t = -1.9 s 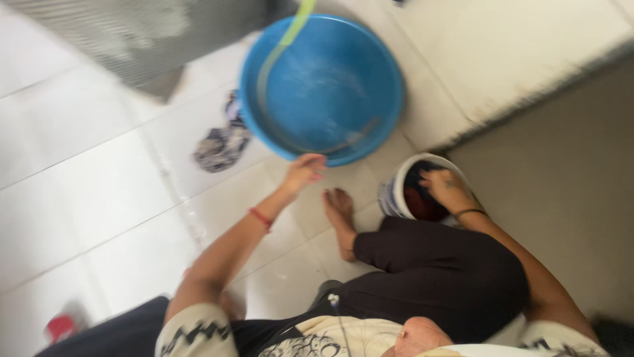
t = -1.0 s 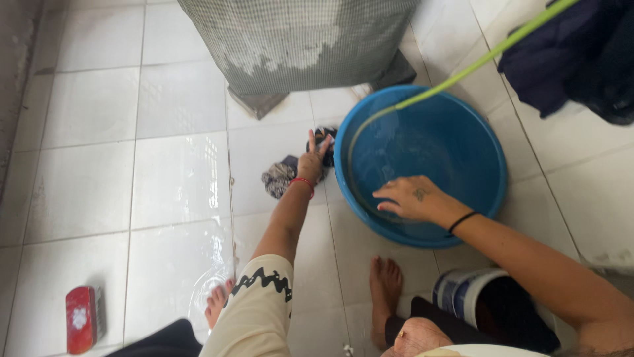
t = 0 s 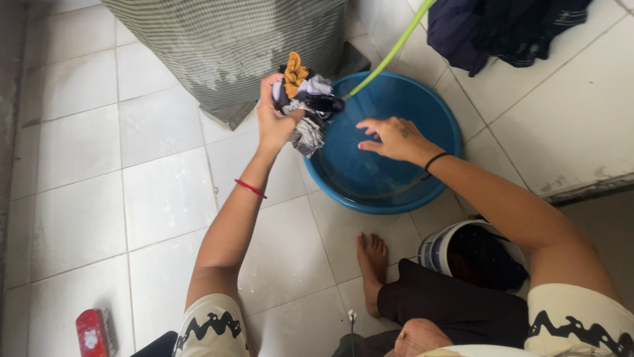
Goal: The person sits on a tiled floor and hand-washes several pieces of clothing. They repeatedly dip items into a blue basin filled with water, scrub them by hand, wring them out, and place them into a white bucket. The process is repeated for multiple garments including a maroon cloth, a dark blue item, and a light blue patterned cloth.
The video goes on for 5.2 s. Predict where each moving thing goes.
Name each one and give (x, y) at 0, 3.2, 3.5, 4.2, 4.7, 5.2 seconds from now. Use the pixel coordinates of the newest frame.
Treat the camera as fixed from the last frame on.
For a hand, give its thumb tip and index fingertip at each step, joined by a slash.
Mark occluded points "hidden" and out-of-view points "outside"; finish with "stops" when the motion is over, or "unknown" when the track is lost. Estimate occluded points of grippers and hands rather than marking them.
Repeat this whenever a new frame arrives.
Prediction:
bundle of striped and multicolored clothes: (307, 104) (359, 154) stops
light blue patterned underwear: hidden hidden (425, 11) (253, 191) (267, 195) (250, 189)
left hand: (302, 109)/(285, 78) (346, 105)/(348, 99) (364, 99)/(320, 31) (255, 189)/(231, 148) (221, 211)/(216, 194) (197, 180)/(191, 178)

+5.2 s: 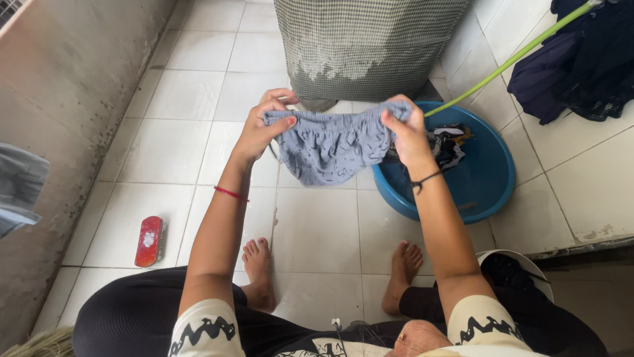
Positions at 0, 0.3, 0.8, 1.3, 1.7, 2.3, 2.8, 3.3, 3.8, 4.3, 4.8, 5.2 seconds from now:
light blue patterned underwear: (332, 144) (336, 146) (339, 159) (286, 170) (313, 147) (322, 148) (327, 140) (333, 211) (326, 213) (323, 230) (336, 235) (323, 214)
left hand: (296, 119)/(290, 118) (307, 118)/(310, 107) (295, 108)/(294, 104) (284, 119)/(256, 122) (271, 135)/(250, 130) (310, 99)/(313, 57) (349, 107)/(343, 87) (311, 138)/(340, 113) (351, 160)/(336, 171) (294, 131)/(357, 155) (335, 179)/(348, 169) (334, 167)/(338, 155)
right hand: (377, 109)/(382, 106) (374, 105)/(373, 95) (351, 133)/(373, 122) (329, 166)/(332, 145) (340, 127)/(352, 115) (331, 77)/(319, 72) (312, 155)/(312, 125) (357, 156)/(325, 153) (319, 179)/(312, 187) (330, 181)/(311, 200) (329, 204)/(319, 202) (313, 188)/(323, 176)

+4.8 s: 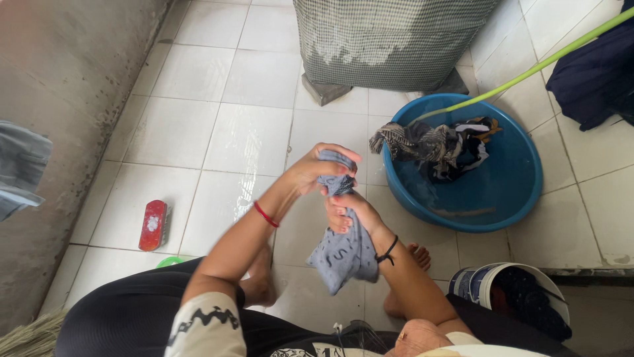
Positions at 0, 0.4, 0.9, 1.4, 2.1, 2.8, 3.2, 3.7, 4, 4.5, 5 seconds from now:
light blue patterned underwear: (342, 230) (327, 204) (294, 208) (321, 184) (361, 162) (285, 245) (281, 239) (299, 233) (321, 195) (335, 198) (324, 189)
left hand: (344, 172)/(357, 161) (342, 156)/(346, 144) (368, 204)/(386, 199) (368, 254)/(385, 253) (344, 199)/(339, 197) (362, 203)/(335, 210) (363, 210)/(337, 217) (374, 191)/(351, 205) (328, 138)/(337, 130) (297, 185)/(331, 176) (339, 156)/(328, 157)
right hand: (336, 198)/(325, 195) (318, 176)/(329, 164) (346, 185)/(328, 173) (354, 175)/(317, 185) (382, 172)/(362, 175) (310, 257)/(308, 248) (310, 244)/(296, 238) (308, 224)/(290, 218) (327, 198)/(328, 178) (338, 170)/(333, 184) (314, 203)/(328, 171)

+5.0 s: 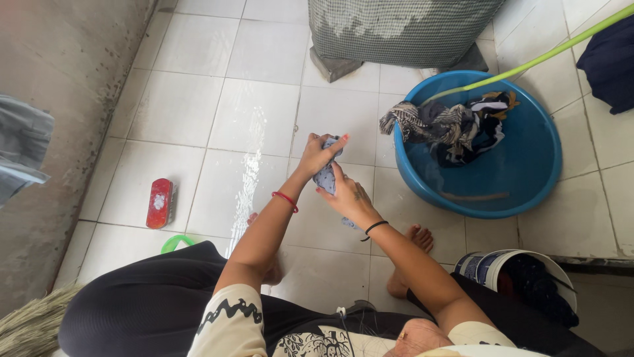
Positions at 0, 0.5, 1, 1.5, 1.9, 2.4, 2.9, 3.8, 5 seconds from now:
light blue patterned underwear: (328, 174) (321, 181) (364, 152) (358, 209) (299, 257) (322, 210) (319, 175) (366, 149) (294, 282)
left hand: (344, 139)/(333, 139) (383, 182)/(403, 192) (365, 187)/(370, 180) (336, 154)/(345, 153) (358, 196)/(360, 192) (334, 131)/(334, 115) (291, 126)/(281, 112) (367, 210)/(366, 206) (360, 224)/(353, 226)
right hand: (317, 189)/(332, 155) (349, 171)/(327, 164) (373, 150)/(354, 144) (323, 214)/(333, 208) (308, 242)/(300, 238) (317, 192)/(304, 187) (336, 180)/(332, 161) (369, 149)/(355, 145) (309, 274)/(305, 258)

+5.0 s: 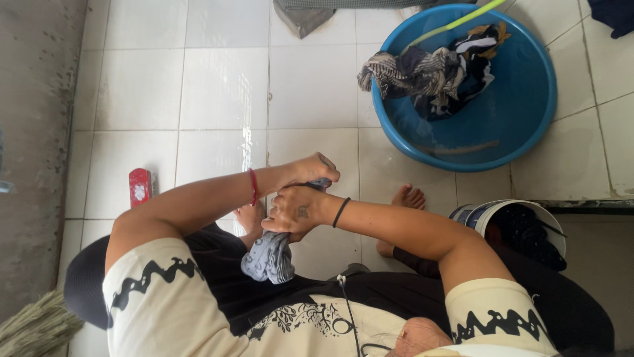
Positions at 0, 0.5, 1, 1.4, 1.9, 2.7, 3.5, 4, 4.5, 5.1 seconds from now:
light blue patterned underwear: (273, 246) (287, 231) (297, 168) (278, 111) (300, 98) (308, 126) (260, 214) (270, 206) (400, 155) (513, 240)
left hand: (336, 180)/(330, 183) (347, 167)/(332, 173) (260, 60)/(288, 74) (218, 86)/(260, 73) (308, 142)/(301, 114) (293, 92)/(287, 113) (327, 162)/(316, 169) (333, 158)/(322, 164) (429, 71)/(433, 84) (483, 238)/(533, 232)
right hand: (287, 237)/(280, 222) (300, 218)/(288, 208) (298, 161)/(279, 157) (314, 123)/(316, 110) (323, 103)/(300, 100) (284, 156)/(284, 139) (279, 206)/(265, 208) (287, 196)/(273, 201) (433, 171)/(423, 142) (518, 260)/(540, 253)

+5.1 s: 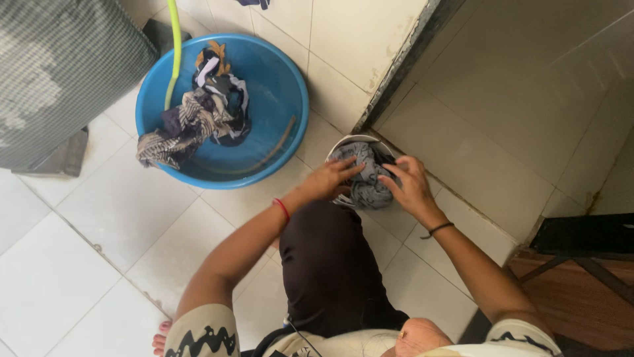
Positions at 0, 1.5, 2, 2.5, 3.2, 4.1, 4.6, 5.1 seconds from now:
light blue patterned underwear: (365, 176) (341, 168) stops
dark navy floral garment: hidden hidden hidden (23, 97) (89, 266) (144, 284) (165, 252) (147, 254)
left hand: (351, 192)/(365, 161) (177, 119)/(182, 114) (138, 120)/(142, 113) (107, 138)/outside (56, 288)/outside (63, 304)/(74, 233) (151, 230)/(148, 218) (152, 237)/(117, 223)

